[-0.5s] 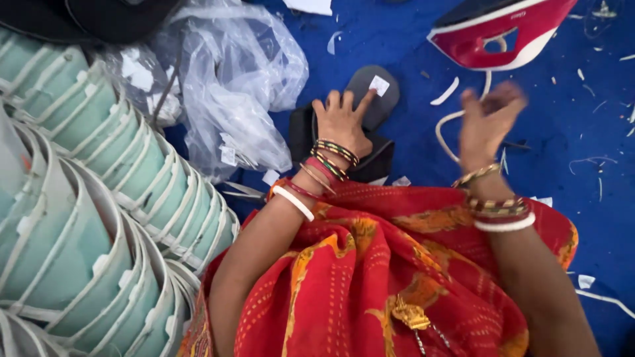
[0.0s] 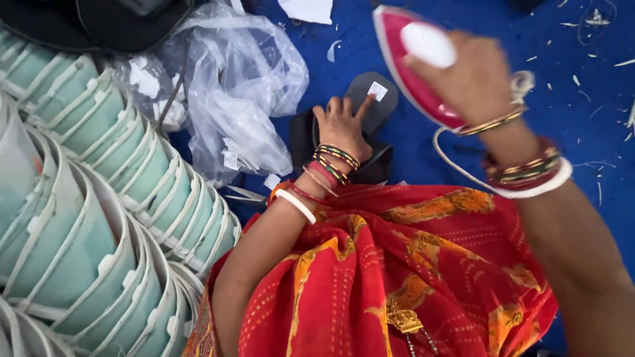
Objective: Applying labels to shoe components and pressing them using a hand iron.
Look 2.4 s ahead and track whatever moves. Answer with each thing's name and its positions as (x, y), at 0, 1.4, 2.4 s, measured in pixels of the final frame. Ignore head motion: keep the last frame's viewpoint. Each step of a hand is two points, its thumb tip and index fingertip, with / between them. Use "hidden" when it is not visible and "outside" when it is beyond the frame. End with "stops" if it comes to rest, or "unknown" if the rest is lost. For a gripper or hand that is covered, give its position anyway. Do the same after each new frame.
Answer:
pink and white hand iron: (435, 71) (413, 92) (468, 33)
black shoe upper with grey tongue: (354, 132) (354, 140) (368, 156)
left hand: (363, 146)/(372, 94) (339, 173)/(340, 106) (368, 138)/(373, 111)
right hand: (412, 62)/(447, 52) (372, 100)/(403, 88) (509, 80)/(488, 80)

